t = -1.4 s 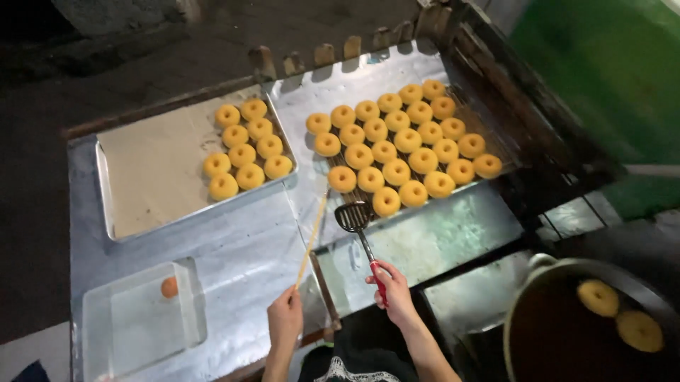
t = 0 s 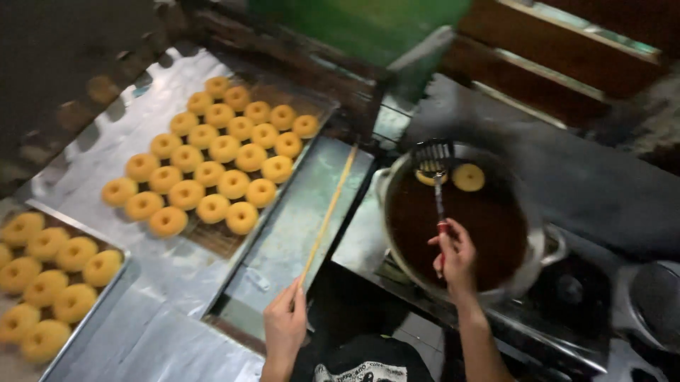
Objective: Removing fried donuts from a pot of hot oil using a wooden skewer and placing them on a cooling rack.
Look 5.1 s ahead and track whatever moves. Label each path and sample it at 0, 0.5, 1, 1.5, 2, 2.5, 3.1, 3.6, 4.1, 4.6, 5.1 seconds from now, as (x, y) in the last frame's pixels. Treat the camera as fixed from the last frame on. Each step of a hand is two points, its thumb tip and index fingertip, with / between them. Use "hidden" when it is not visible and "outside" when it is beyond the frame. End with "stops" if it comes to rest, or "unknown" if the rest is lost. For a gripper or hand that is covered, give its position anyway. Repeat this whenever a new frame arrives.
black slotted spatula with red handle: (439, 199) (509, 195) (492, 224) (446, 273) (397, 260) (233, 283) (221, 283) (228, 281) (410, 222) (455, 224) (437, 242)
wooden skewer: (328, 215) (430, 234) (423, 234) (359, 240) (242, 295) (159, 326) (160, 317) (165, 321) (285, 257) (390, 232) (380, 235)
golden fried donut with a small bump: (469, 177) (469, 177) (460, 185) (418, 231) (392, 209) (222, 247) (197, 233) stops
golden fried donut: (429, 174) (429, 174) (429, 174) (429, 174) (429, 174) (429, 174) (429, 174) (429, 174) (429, 174) (427, 190) (402, 207)
left hand: (299, 291)/(302, 276) (403, 277)/(403, 271) (398, 285)/(395, 277) (323, 310)/(325, 298) (213, 380)/(217, 360) outside outside outside (256, 337)/(259, 321) (356, 298)/(358, 287) (355, 300)/(355, 288)
right hand: (443, 234)/(445, 221) (512, 224)/(513, 213) (507, 249)/(497, 239) (459, 307)/(453, 294) (408, 300)/(407, 284) (253, 301)/(250, 295) (237, 300)/(235, 295) (247, 299)/(245, 294) (415, 258)/(418, 245) (461, 247)/(460, 237) (455, 271)/(446, 258)

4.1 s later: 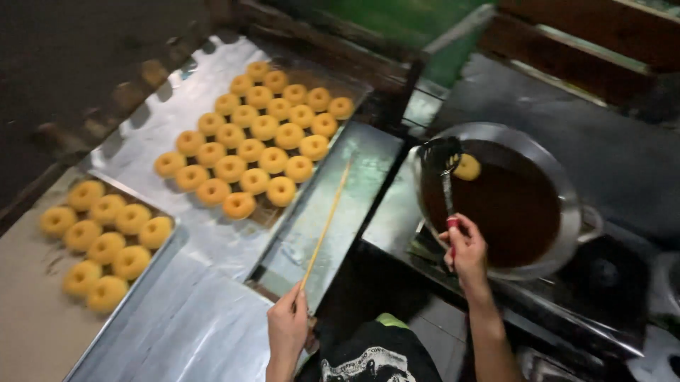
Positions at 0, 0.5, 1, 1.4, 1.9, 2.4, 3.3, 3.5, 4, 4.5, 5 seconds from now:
black slotted spatula with red handle: (447, 193) (489, 200) (472, 215) (468, 244) (329, 261) (297, 260) (317, 253) (380, 234) (454, 250) (442, 242) (553, 292)
wooden skewer: (326, 225) (426, 204) (414, 207) (394, 218) (264, 265) (218, 275) (268, 259) (322, 241) (306, 225) stops
golden fried donut: (465, 167) (460, 170) (436, 185) (441, 207) (300, 236) (265, 218) stops
left hand: (302, 294)/(304, 282) (396, 262)/(396, 253) (395, 263)/(393, 254) (370, 274)/(369, 264) (256, 334)/(253, 323) (210, 352)/(210, 340) (253, 324)/(253, 311) (300, 289)/(304, 278) (373, 266)/(374, 257) (425, 293)/(427, 292) (528, 342)/(528, 328)
right hand: (453, 228)/(454, 216) (496, 222)/(494, 213) (491, 241)/(481, 231) (487, 279)/(480, 266) (353, 279)/(344, 276) (317, 278)/(312, 274) (338, 276)/(333, 269) (387, 277)/(392, 262) (454, 295)/(445, 290) (463, 288)/(461, 275) (610, 359)/(595, 339)

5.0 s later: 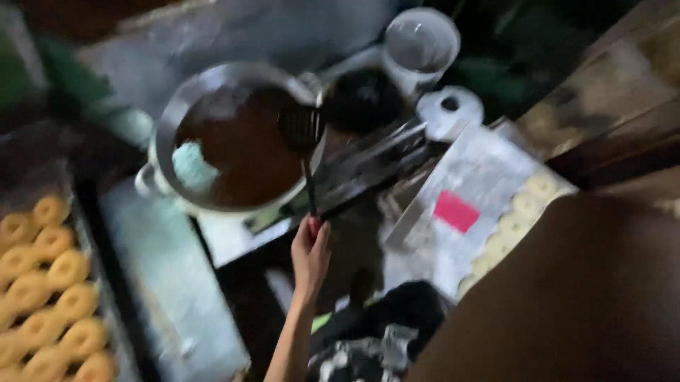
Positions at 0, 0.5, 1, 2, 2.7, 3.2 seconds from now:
black slotted spatula with red handle: (308, 175) (358, 185) (200, 266) (312, 185) (403, 204) (420, 217)
left hand: (328, 224)/(324, 213) (359, 228)/(359, 229) (237, 299)/(237, 294) (300, 225)/(305, 215) (388, 243)/(389, 232) (408, 260)/(403, 272)
right hand: (280, 233)/(265, 228) (396, 224)/(390, 212) (287, 227)/(289, 234) (449, 245)/(450, 244) (487, 291)/(485, 294) (494, 286)/(482, 298)

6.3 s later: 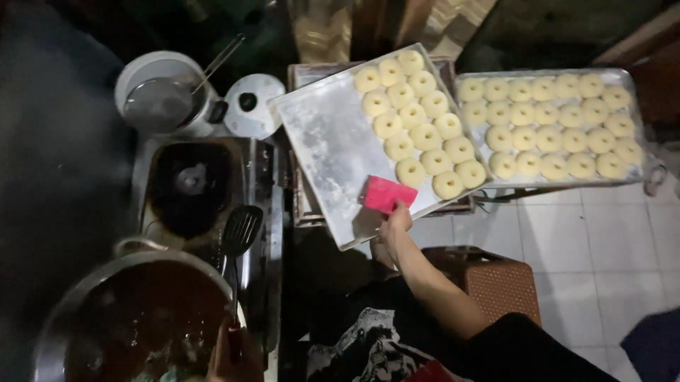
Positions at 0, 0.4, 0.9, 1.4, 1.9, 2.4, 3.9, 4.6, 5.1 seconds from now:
black slotted spatula with red handle: (234, 274) (270, 240) (276, 239) (277, 242) (268, 250) (207, 328) outside (256, 297) (253, 289)
pink dough scraper: (389, 195) (381, 198) (403, 205) (406, 189) (404, 182) (345, 221) (360, 192) (408, 186) (394, 154)
pale dough ring: (410, 172) (410, 172) (410, 172) (410, 172) (412, 170) (337, 203) outside stops
left hand: (240, 321)/(238, 312) (271, 293)/(256, 281) (277, 291)/(262, 277) (276, 291)/(264, 278) (268, 302)/(259, 290) (225, 380)/(212, 373) outside (278, 340)/(261, 336) (278, 339)/(257, 333)
right hand: (396, 200)/(395, 204) (391, 204)/(393, 205) (409, 214)/(419, 207) (419, 193)/(421, 193) (411, 173)/(417, 173) (352, 212)/(349, 195) (366, 195)/(366, 180) (413, 189)/(417, 180) (398, 149)/(405, 148)

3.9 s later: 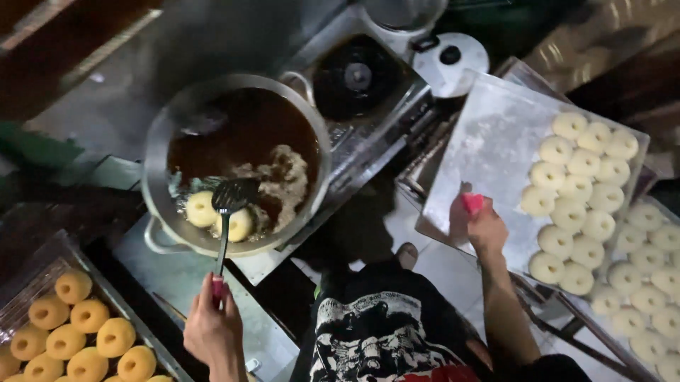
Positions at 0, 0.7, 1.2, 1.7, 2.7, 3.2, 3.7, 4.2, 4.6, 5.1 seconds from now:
black slotted spatula with red handle: (224, 237) (345, 199) (346, 192) (290, 209) (209, 247) (221, 254) (319, 200) (330, 209) (278, 222) (220, 250)
pink dough scraper: (473, 203) (506, 236) (522, 202) (497, 213) (281, 178) (477, 165) (521, 207) (527, 175) (510, 186) (360, 166)
pale dough ring: (538, 199) (538, 199) (545, 196) (511, 197) (227, 211) stops
pale dough ring: (547, 174) (547, 174) (547, 174) (547, 174) (547, 174) (547, 174) (547, 174) (548, 167) (526, 174) (342, 154)
left hand: (224, 287)/(212, 272) (335, 243)/(326, 228) (332, 241)/(322, 223) (284, 258)/(270, 241) (215, 281)/(205, 271) (213, 294)/(208, 285) (307, 240)/(300, 230) (324, 252)/(315, 243) (275, 267)/(264, 257) (216, 297)/(206, 284)
right hand: (474, 210)/(485, 198) (509, 242)/(517, 239) (532, 201)/(536, 206) (504, 214)/(516, 203) (281, 173)/(282, 163) (475, 177)/(483, 163) (520, 211)/(532, 214) (542, 176)/(543, 181) (522, 190)/(528, 186) (368, 164)/(362, 135)

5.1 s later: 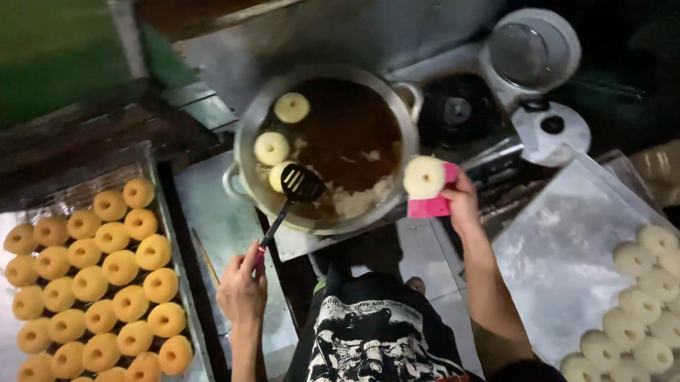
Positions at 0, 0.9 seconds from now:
pink dough scraper: (431, 194) (528, 200)
pale dough ring: (424, 177) (303, 203)
right hand: (440, 196)/(446, 167) (533, 203)/(548, 182)

